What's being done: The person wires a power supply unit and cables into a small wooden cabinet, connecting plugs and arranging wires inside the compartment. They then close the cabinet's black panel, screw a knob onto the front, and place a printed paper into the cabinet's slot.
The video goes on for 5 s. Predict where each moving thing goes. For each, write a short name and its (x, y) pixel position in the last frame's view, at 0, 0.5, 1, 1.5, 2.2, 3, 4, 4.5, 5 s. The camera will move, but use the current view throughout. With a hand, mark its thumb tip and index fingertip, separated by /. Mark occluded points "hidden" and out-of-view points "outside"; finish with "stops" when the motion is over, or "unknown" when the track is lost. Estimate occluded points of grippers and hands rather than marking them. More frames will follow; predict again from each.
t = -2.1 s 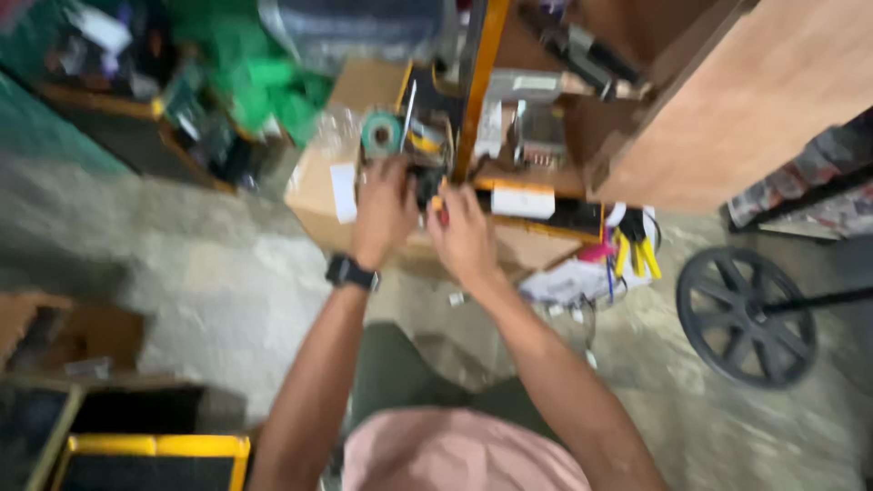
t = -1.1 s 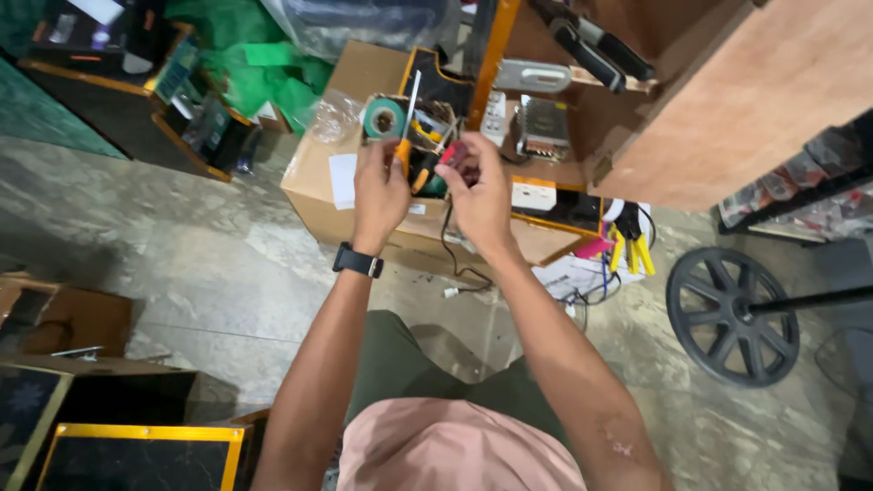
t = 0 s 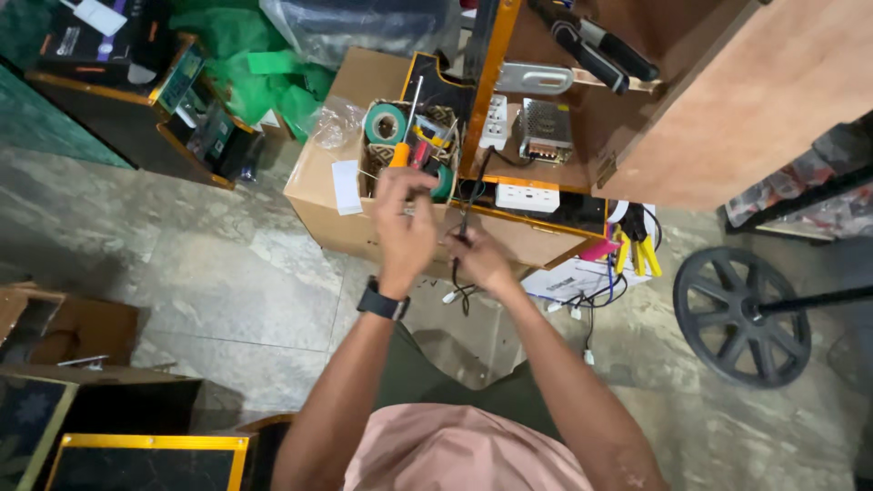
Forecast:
black power cord with white plug: (460, 243) (444, 255) (444, 255) (444, 255) (444, 255) (458, 237) (459, 232) (490, 242) (512, 248)
black and grey pliers: (589, 45) (589, 45) (596, 36) (571, 73) (411, 128) (418, 148) (427, 136) stops
left hand: (420, 189)/(429, 175) (516, 203)/(503, 185) (414, 185)/(377, 153) (408, 181)/(358, 134) (383, 173)/(375, 151) (418, 205)/(402, 170) (415, 176)/(411, 166) (466, 222)/(470, 212) (471, 178)/(490, 176)
right hand: (442, 238)/(445, 240) (539, 174)/(555, 146) (576, 87)/(615, 59) (523, 147)/(549, 135) (401, 191)/(420, 171) (457, 206)/(457, 213) (470, 172)/(476, 174) (471, 209)/(472, 199) (485, 284)/(474, 278)

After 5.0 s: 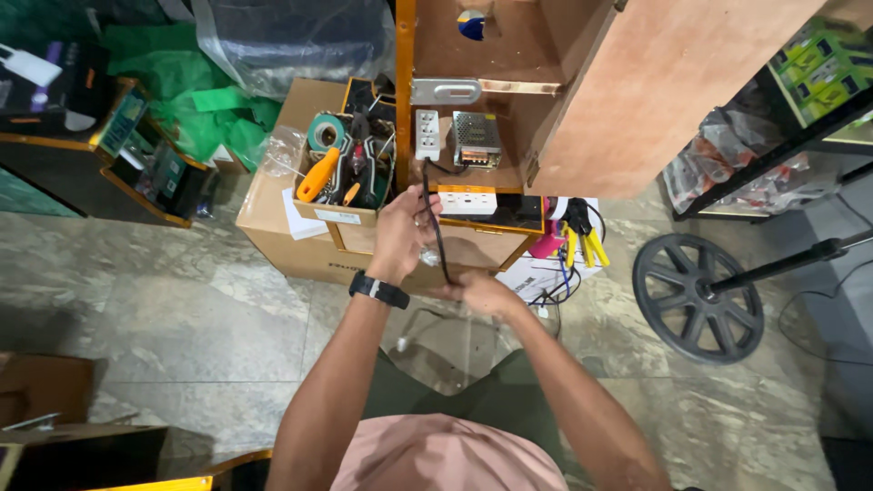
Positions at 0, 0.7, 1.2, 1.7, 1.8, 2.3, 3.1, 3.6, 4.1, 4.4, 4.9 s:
black power cord with white plug: (439, 245) (452, 204) (452, 240) (476, 241) (451, 218) (449, 216) (438, 195) (435, 195) (433, 201) (428, 198) (430, 210)
left hand: (410, 189)/(429, 186) (440, 185)/(459, 203) (443, 182)/(459, 185) (445, 218)/(455, 228) (442, 210)/(455, 226) (423, 162)/(444, 159) (431, 177)/(454, 210) (421, 171)/(426, 179) (425, 176)/(418, 186) (420, 175)/(408, 191) (421, 182)/(412, 202)
right hand: (437, 288)/(427, 285) (459, 199)/(459, 188) (448, 270)/(441, 278) (464, 212)/(459, 204) (461, 208)/(462, 197) (443, 264)/(444, 273) (441, 200)/(441, 198) (452, 245)/(453, 236) (464, 230)/(488, 212) (464, 223)/(474, 208) (455, 211)/(457, 190)

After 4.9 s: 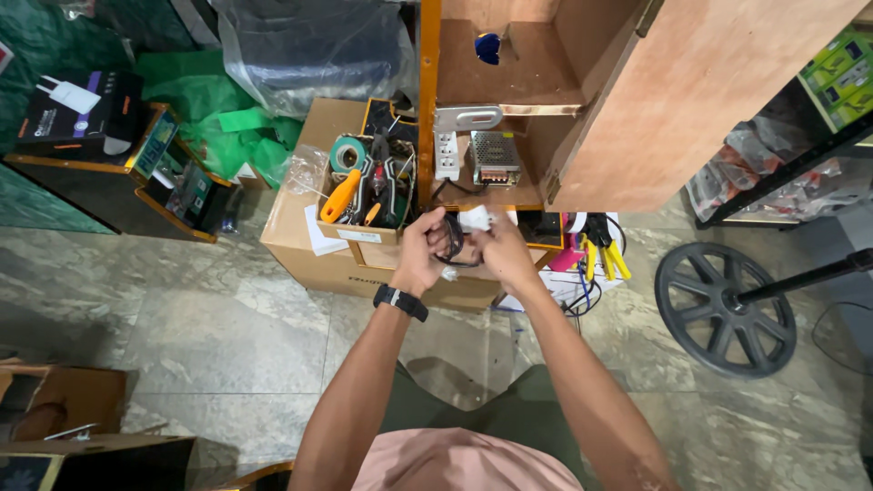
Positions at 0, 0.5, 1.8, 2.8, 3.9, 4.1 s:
black power cord with white plug: (454, 241) (464, 241) (472, 237) (478, 227) (474, 207) (484, 169)
left hand: (441, 207)/(431, 226) (457, 210)/(453, 225) (463, 213)/(469, 214) (464, 221)/(466, 201) (481, 229)/(479, 198) (478, 187)/(476, 172)
right hand: (474, 233)/(476, 212) (460, 243)/(459, 226) (476, 242)/(479, 220) (514, 206)/(520, 217) (486, 208)/(495, 180) (500, 189)/(512, 149)

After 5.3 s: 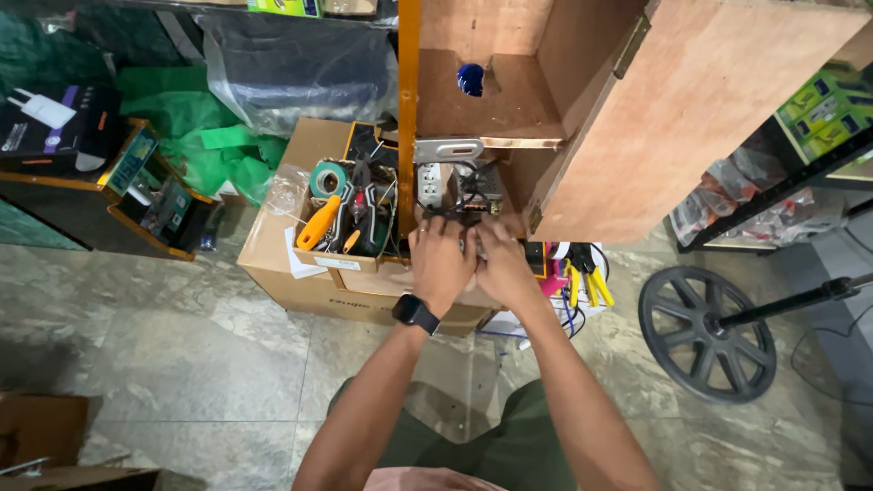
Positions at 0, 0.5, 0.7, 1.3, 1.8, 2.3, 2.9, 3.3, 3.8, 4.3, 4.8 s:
wooden cabinet with black panels and orange trim: (505, 112) (505, 112) (505, 112) (505, 112) (505, 112) (505, 112) (505, 112) (505, 112) (503, 117) (529, 126) (533, 130)
left hand: (468, 235)/(460, 236) (462, 235)/(459, 205) (463, 217)/(456, 185) (477, 218)/(472, 213) (467, 217)/(466, 212) (470, 218)/(466, 215) (470, 218)/(468, 215) (439, 219)/(434, 205) (416, 177)/(387, 132) (441, 204)/(408, 149) (438, 219)/(405, 176)
right hand: (475, 253)/(476, 224) (464, 275)/(476, 224) (462, 269)/(490, 218) (462, 282)/(476, 234) (461, 281)/(475, 230) (461, 281)/(477, 232) (458, 288)/(475, 230) (476, 252)/(487, 223) (463, 243)/(475, 218) (478, 257)/(497, 246) (459, 257)/(503, 241)

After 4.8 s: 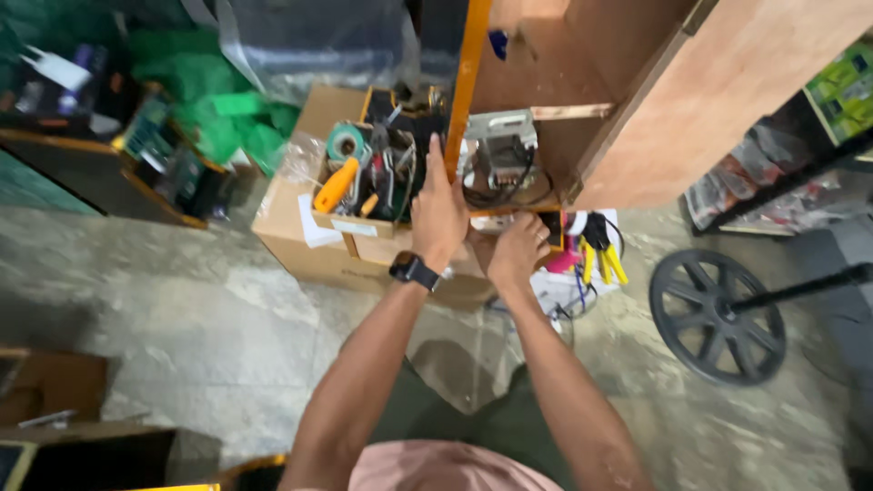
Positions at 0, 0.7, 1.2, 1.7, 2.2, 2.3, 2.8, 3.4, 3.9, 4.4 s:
wooden cabinet with black panels and orange trim: (559, 93) (548, 94) (554, 83) (554, 83) (554, 83) (554, 83) (561, 92) (553, 101) (538, 99) (550, 92)
white socket outlet: (494, 222) (484, 213) (375, 189) (342, 150) (322, 164) stops
left hand: (458, 183)/(426, 137) (440, 199)/(413, 146) (368, 199)/(359, 177) (343, 162)/(328, 154) (360, 143)/(342, 116) (384, 137)/(368, 107) (478, 134)/(434, 74) (520, 177)/(465, 117) (462, 188)/(457, 157) (404, 208)/(383, 164)
right hand: (476, 225)/(521, 211) (471, 219)/(508, 211) (387, 189)/(405, 175) (366, 204)/(374, 190) (382, 196)/(384, 189) (401, 198)/(405, 191) (495, 212)/(535, 169) (464, 211)/(478, 193) (498, 218)/(504, 199) (545, 206)/(550, 184)

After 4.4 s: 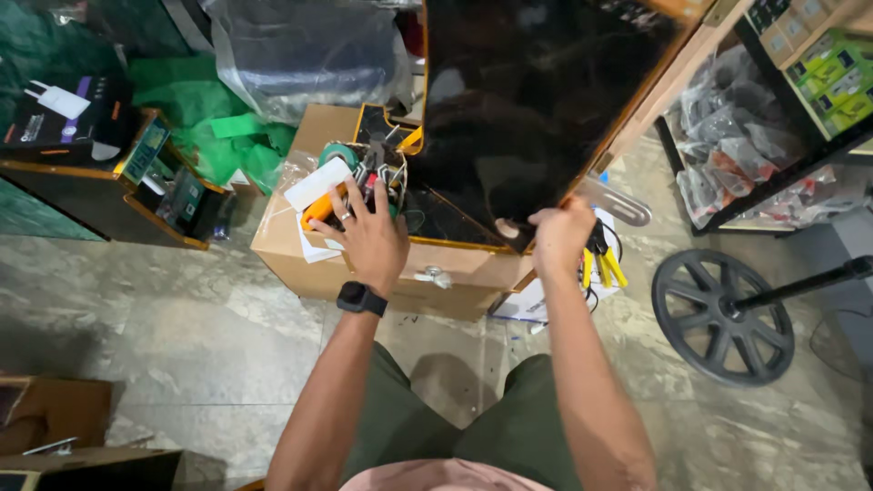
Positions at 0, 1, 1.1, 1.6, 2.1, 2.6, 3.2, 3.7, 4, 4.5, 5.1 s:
wooden cabinet with black panels and orange trim: (539, 102) (596, 103) (608, 107) (597, 102) (591, 96) (561, 110) (571, 126) (573, 126) (558, 113) (568, 56) outside
left hand: (400, 222)/(377, 180) (466, 208)/(456, 159) (469, 215)/(462, 172) (476, 218)/(478, 194) (483, 213)/(487, 196) (546, 240)/(543, 226) (509, 192)/(436, 135) (509, 191)/(438, 141) (503, 178)/(428, 112) (510, 127)/(420, 39) (647, 12)/outside
right hand: (539, 214)/(543, 192) (539, 222)/(616, 190) (551, 215)/(631, 185) (505, 210)/(591, 179) (496, 184)/(597, 174) (549, 206)/(629, 166) (589, 218)/(594, 179) (587, 191)/(599, 167) (611, 170)/(625, 136) (638, 104)/(673, 76) outside

